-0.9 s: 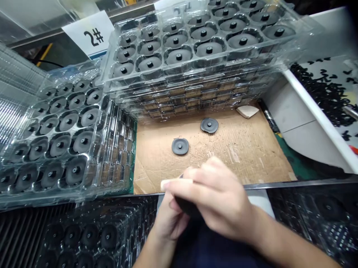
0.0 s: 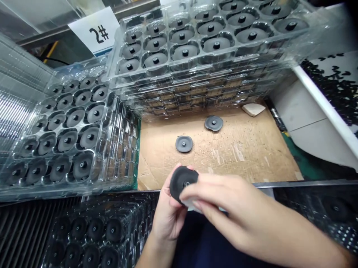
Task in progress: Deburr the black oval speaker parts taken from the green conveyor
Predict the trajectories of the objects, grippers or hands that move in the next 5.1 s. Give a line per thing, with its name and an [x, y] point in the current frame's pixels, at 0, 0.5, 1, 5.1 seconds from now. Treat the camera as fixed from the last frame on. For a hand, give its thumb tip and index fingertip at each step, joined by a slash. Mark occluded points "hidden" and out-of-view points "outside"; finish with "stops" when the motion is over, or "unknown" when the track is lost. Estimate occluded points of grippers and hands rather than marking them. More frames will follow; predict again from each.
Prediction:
cream wedge-shaped pad: [191, 203] [198, 198] [215, 169] [201, 162]
left hand: [186, 197]/[183, 165] [177, 205]/[190, 173] [168, 182]/[175, 162] unknown
right hand: [186, 198]/[172, 203] [217, 201]/[196, 203] [217, 166]/[211, 160] [202, 171]/[185, 174]

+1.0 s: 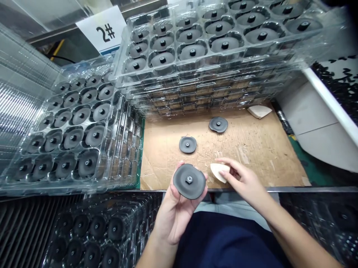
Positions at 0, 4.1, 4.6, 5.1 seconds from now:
cream wedge-shaped pad: [219, 171] [209, 163] [229, 173] [206, 203]
right hand: [222, 168]/[215, 162] [210, 173]/[192, 176] [223, 178]/[212, 161] [219, 204]/[201, 197]

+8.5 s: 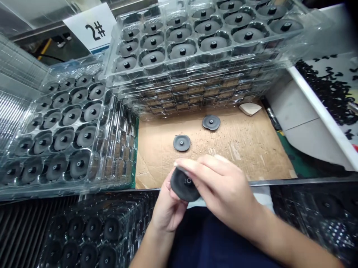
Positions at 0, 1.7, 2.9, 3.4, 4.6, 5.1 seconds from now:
black oval speaker part: [186, 183] [191, 197] [195, 207] [191, 179] [184, 183] [174, 196]
cream wedge-shaped pad: hidden [195, 162] [181, 185] [232, 186] [165, 202] [220, 151]
left hand: [180, 192]/[183, 166] [189, 201]/[194, 171] [189, 188]/[199, 169] [191, 187]/[190, 160] [194, 194]/[194, 180] [153, 195]/[183, 175]
right hand: [197, 182]/[180, 174] [206, 163]/[189, 162] [200, 187]/[179, 191] [223, 183]/[211, 175] [182, 198]/[159, 204] [222, 166]/[219, 154]

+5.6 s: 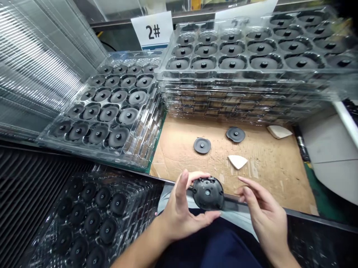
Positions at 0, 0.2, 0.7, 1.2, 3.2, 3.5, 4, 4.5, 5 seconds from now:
black oval speaker part: [208, 193] [209, 216] outside outside hidden hidden hidden hidden hidden
left hand: [212, 211]/[186, 170] [215, 233]/[183, 184] outside/[202, 227] outside/[184, 209] [146, 49]/[142, 42] unknown
right hand: [242, 191]/[237, 182] [260, 212]/[239, 208] outside outside unknown

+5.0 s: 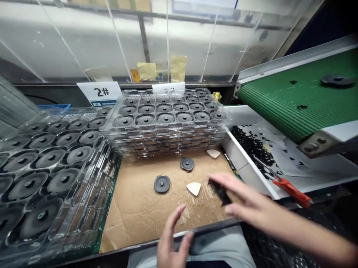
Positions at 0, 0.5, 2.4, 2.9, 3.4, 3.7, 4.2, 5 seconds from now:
cream wedge-shaped pad: [194, 188] [194, 188] [193, 201] [197, 198] [197, 198] [195, 201] [188, 210] [155, 212]
black oval speaker part: [220, 191] [178, 223] [176, 235] [179, 218] [173, 209] [167, 208] [164, 210] [164, 215]
left hand: [183, 230]/[177, 208] [176, 231]/[171, 206] [169, 239]/[173, 206] [167, 216]/[174, 196] [163, 206]/[171, 193] [158, 205]/[165, 195] [157, 211]/[162, 196] [165, 219]/[165, 198]
right hand: [220, 200]/[207, 173] [196, 206]/[194, 190] [195, 195]/[190, 192] unknown

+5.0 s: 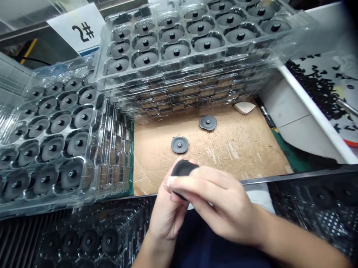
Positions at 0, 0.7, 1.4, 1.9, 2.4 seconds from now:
cream wedge-shaped pad: [173, 182] [222, 191] [185, 163] [199, 179] hidden
black oval speaker part: [184, 177] [189, 175] [196, 188] hidden hidden
left hand: [186, 186]/[183, 162] [178, 178]/[187, 161] [205, 185]/[200, 166] unknown
right hand: [195, 196]/[178, 191] [221, 190]/[212, 190] [198, 173]/[182, 172] [225, 177]/[201, 179] [199, 183]/[182, 191]

